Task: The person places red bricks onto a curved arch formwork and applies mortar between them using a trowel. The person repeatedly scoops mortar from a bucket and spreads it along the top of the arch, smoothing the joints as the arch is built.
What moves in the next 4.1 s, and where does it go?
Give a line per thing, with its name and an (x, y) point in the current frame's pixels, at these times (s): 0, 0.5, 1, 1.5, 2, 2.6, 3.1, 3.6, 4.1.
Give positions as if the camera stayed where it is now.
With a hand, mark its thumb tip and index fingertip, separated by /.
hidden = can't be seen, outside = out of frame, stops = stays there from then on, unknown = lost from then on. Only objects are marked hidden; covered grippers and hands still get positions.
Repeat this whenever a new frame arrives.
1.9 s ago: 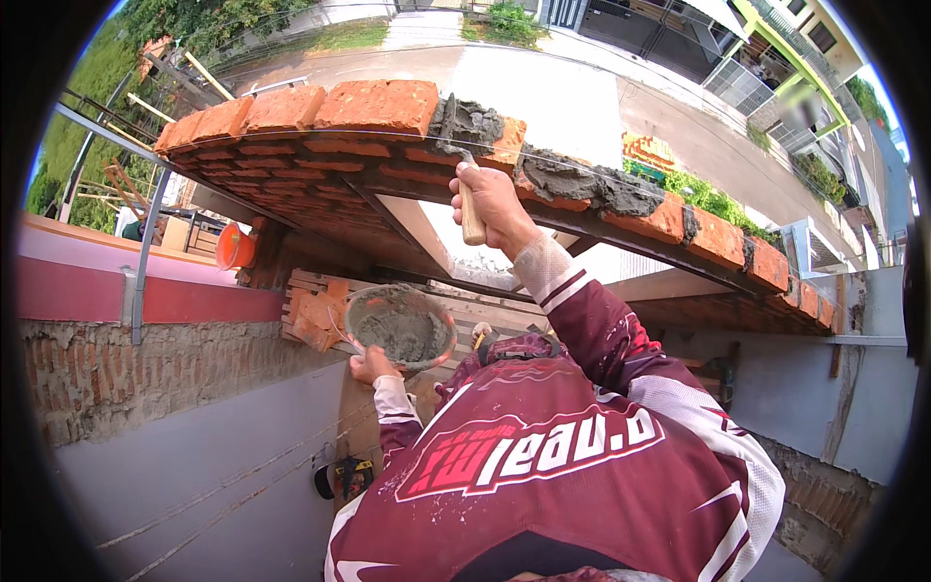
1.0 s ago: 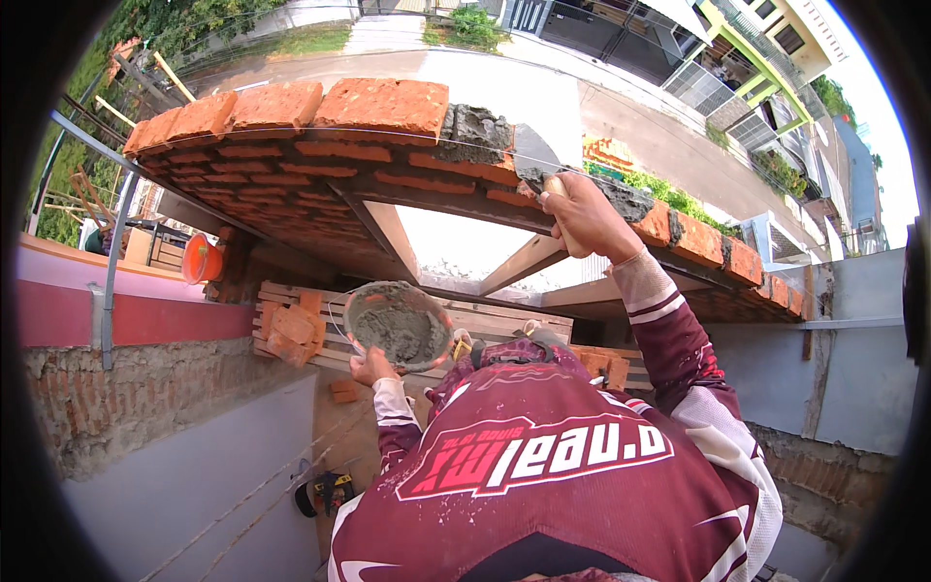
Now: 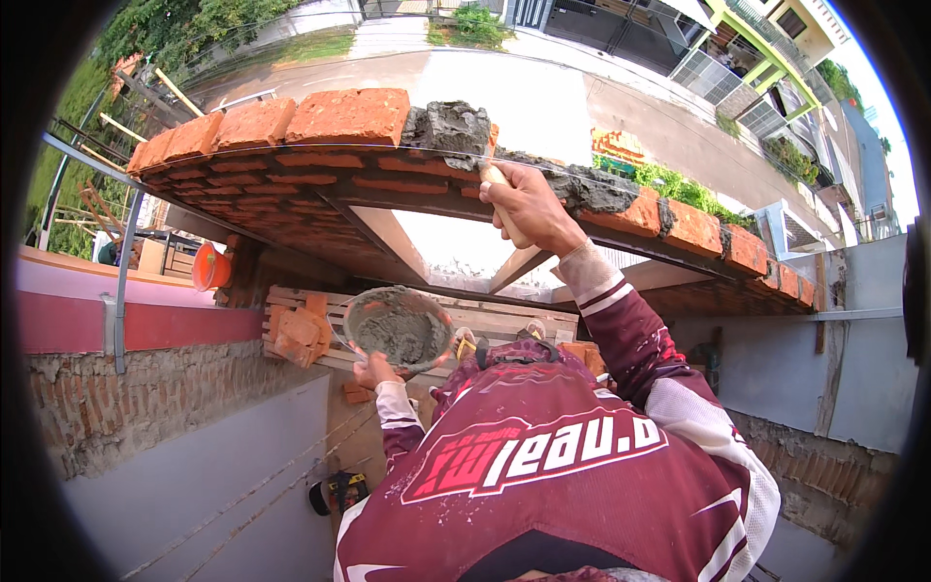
orange mortar bucket with wire handle: (399, 329) (423, 325) (430, 315) (430, 320) (437, 312) (431, 326) (416, 339) (426, 348) (446, 340)
steel trowel with wooden handle: (483, 163) (637, 226) (664, 234) (698, 224) (647, 192) (599, 239) (605, 166) (563, 164) (632, 181)
left hand: (379, 355)/(371, 363) (397, 346)/(390, 350) (401, 337)/(392, 343) (402, 338)/(392, 343) (407, 332)/(399, 336) (405, 346)/(394, 354) (394, 363)/(387, 375) (404, 378)/(397, 390) (423, 373)/(414, 381)
right hand: (484, 187)/(482, 189) (636, 250)/(633, 230) (662, 254)/(667, 251) (691, 262)/(698, 251) (657, 221)/(658, 215) (630, 271)/(633, 255) (649, 168)/(646, 163) (590, 154)/(599, 154) (654, 174)/(662, 177)

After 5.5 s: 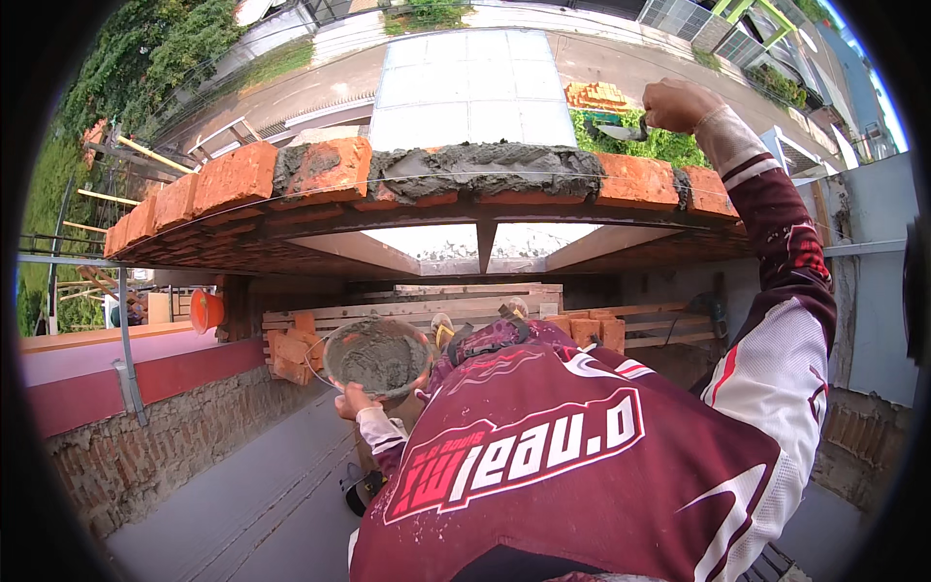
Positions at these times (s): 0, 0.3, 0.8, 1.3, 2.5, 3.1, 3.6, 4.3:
orange mortar bucket with wire handle: (378, 358) (358, 335) (361, 300) (396, 302) (447, 288) (440, 291) (384, 316) (347, 338)
steel trowel with wooden handle: (626, 131) (546, 181) (545, 211) (506, 238) (470, 273) (479, 306) (453, 159) (445, 176)
left hand: (355, 384)/(352, 391) (336, 359)/(330, 366) (329, 321)/(320, 330) (360, 317)/(351, 328) (404, 312)/(401, 329) (401, 319)/(392, 335) (352, 342)/(345, 355) (327, 363)/(323, 373)
right hand: (649, 118)/(658, 114) (597, 234)/(608, 206) (545, 258)/(562, 245) (544, 277)/(544, 256) (518, 275)/(507, 268) (507, 307)/(502, 302) (489, 189)/(487, 173) (471, 179)/(477, 204)

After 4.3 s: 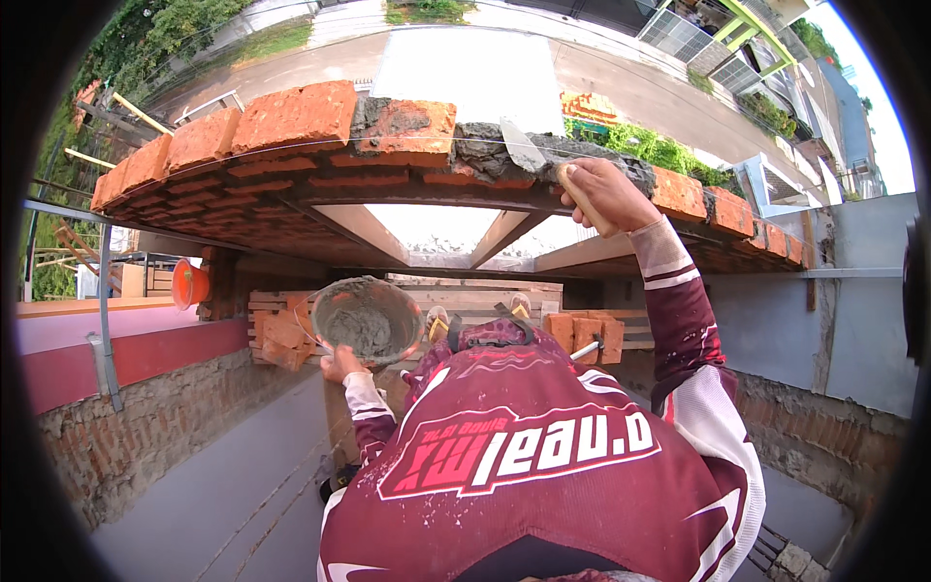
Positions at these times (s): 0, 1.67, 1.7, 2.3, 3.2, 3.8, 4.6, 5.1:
orange mortar bucket with wire handle: (368, 320) (410, 301) (411, 300) (404, 309) (451, 276) (433, 278) (426, 266) (436, 280)
steel trowel with wooden handle: (538, 160) (565, 145) (552, 139) (632, 161) (473, 236) (458, 280) (444, 247) (452, 236)
left hand: (344, 346)/(339, 358) (372, 324)/(360, 337) (373, 324)/(361, 337) (372, 326)/(361, 337) (408, 282)/(394, 290) (385, 280)/(373, 291) (379, 278)/(369, 290) (400, 278)/(390, 292)
right hand: (567, 168)/(565, 192) (586, 205)/(589, 179) (576, 191)/(577, 167) (643, 184)/(647, 173) (485, 271)/(490, 263) (488, 289)/(489, 282) (474, 265)/(479, 259) (473, 263)/(478, 256)

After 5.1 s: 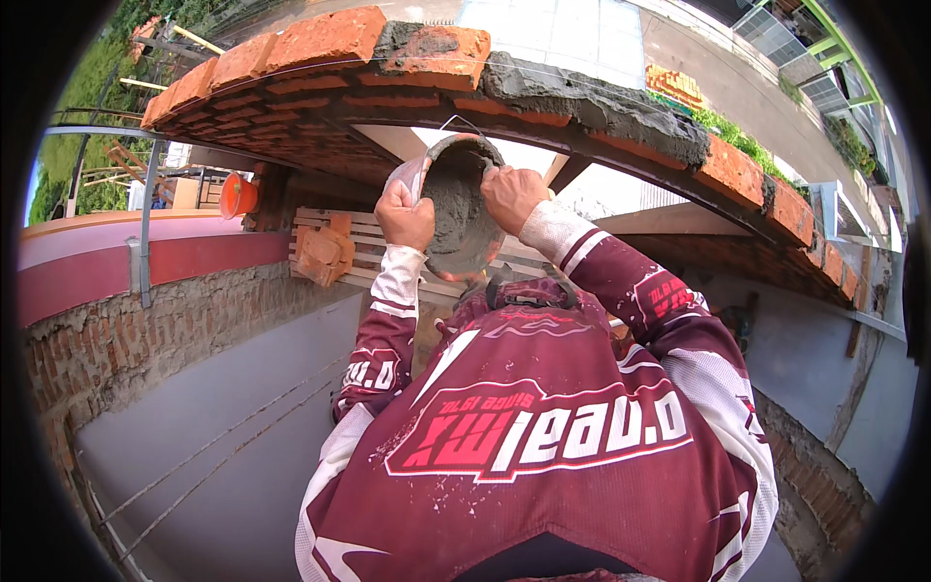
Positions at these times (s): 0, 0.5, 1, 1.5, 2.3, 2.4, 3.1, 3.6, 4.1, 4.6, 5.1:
orange mortar bucket with wire handle: (452, 205) (462, 224) (455, 207) (461, 204) (409, 217) (402, 212) (433, 204) (486, 211) (513, 219) (475, 226) (463, 227)
steel trowel with wooden handle: (480, 166) (475, 195) (484, 179) (472, 223) (451, 209) (450, 176) (468, 193) (497, 258) (622, 220) (738, 171) (729, 175)
left hand: (417, 198)/(402, 209) (425, 213)/(409, 223) (419, 199)/(404, 209) (408, 202)/(392, 215) (383, 218)/(371, 232) (386, 218)/(373, 234) (395, 212)/(382, 229) (436, 210)/(422, 222) (467, 228)/(451, 236) (438, 243)/(425, 252) (429, 237)/(426, 246)
right hand: (497, 197)/(505, 191) (504, 226)/(510, 225) (503, 200)/(508, 197) (497, 246)/(499, 233) (482, 219)/(476, 205) (484, 190)/(481, 179) (511, 214)/(503, 198) (517, 265)/(523, 269) (659, 241)/(658, 247) (754, 198)/(756, 189) (747, 212)/(745, 210)

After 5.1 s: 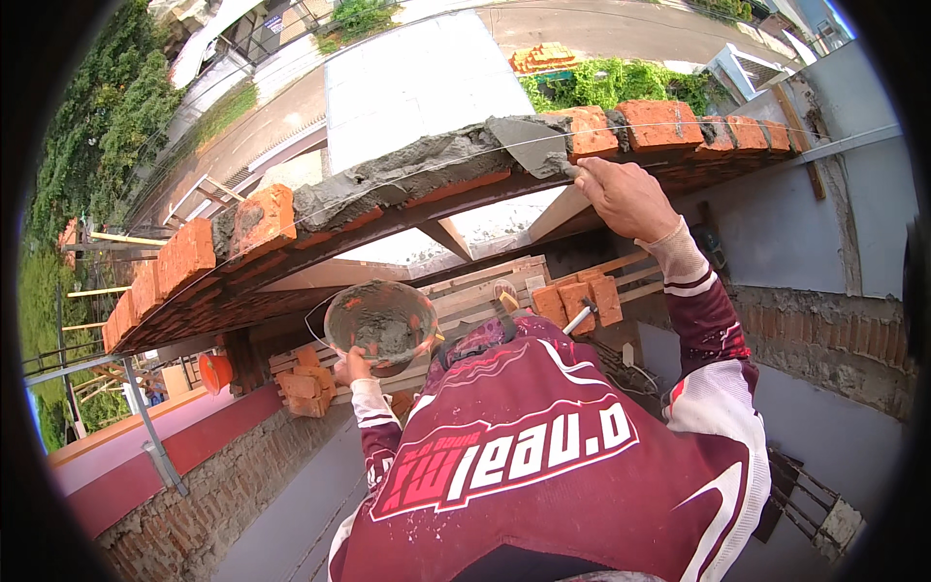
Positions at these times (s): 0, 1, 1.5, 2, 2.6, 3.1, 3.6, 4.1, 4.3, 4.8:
orange mortar bucket with wire handle: (380, 326) (349, 347) (356, 356) (353, 380) (355, 364) (352, 357) (338, 337) (344, 326) (345, 327) (336, 321)
steel trowel with wooden handle: (544, 153) (526, 154) (535, 147) (540, 139) (559, 114) (530, 150) (590, 169) (398, 253) (357, 291) (355, 327)
left hand: (357, 350)/(359, 358) (333, 369)/(341, 376) (337, 380)/(344, 387) (341, 403)/(350, 410) (340, 386)/(347, 393) (334, 379)/(339, 385) (321, 367)/(322, 371) (313, 353)/(309, 365) (314, 350)/(310, 364) (302, 347)/(300, 363)
right hand: (582, 176)/(586, 171) (539, 173)/(562, 176) (557, 160)/(578, 164) (566, 155)/(587, 158) (575, 127)/(580, 121) (545, 198)/(556, 183) (589, 209)/(592, 205) (447, 284)/(444, 269) (389, 304)/(390, 292) (380, 332)/(381, 321)

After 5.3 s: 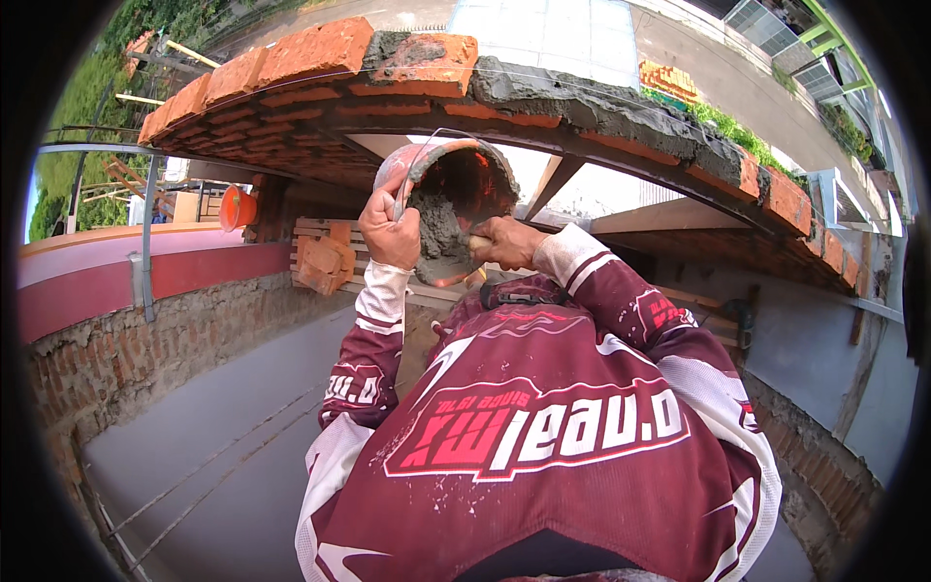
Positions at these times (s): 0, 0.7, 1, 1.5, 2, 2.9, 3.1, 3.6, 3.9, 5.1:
orange mortar bucket with wire handle: (449, 207) (459, 195) (462, 196) (480, 195) (520, 203) (503, 224) (502, 225) (506, 212) (486, 215) (459, 209)
steel trowel with wooden handle: (463, 242) (487, 235) (467, 219) (501, 233) (521, 247) (760, 178) (776, 188) (755, 182) (779, 210) (518, 188)
left hand: (404, 208)/(391, 219) (408, 203)/(399, 212) (400, 207)/(390, 220) (441, 203)/(438, 200) (461, 201)/(450, 202) (455, 243)/(446, 243) (451, 244)/(443, 243) (456, 228)/(451, 228) (440, 233)/(433, 232) (412, 219)/(408, 222)
right hand: (481, 254)/(487, 254) (493, 241)/(502, 248) (499, 244)/(500, 234) (512, 244)/(520, 245) (548, 266)/(550, 279) (781, 212)/(782, 201) (790, 223)/(793, 212) (769, 218)/(771, 223) (786, 226)/(789, 238) (555, 226)/(560, 214)

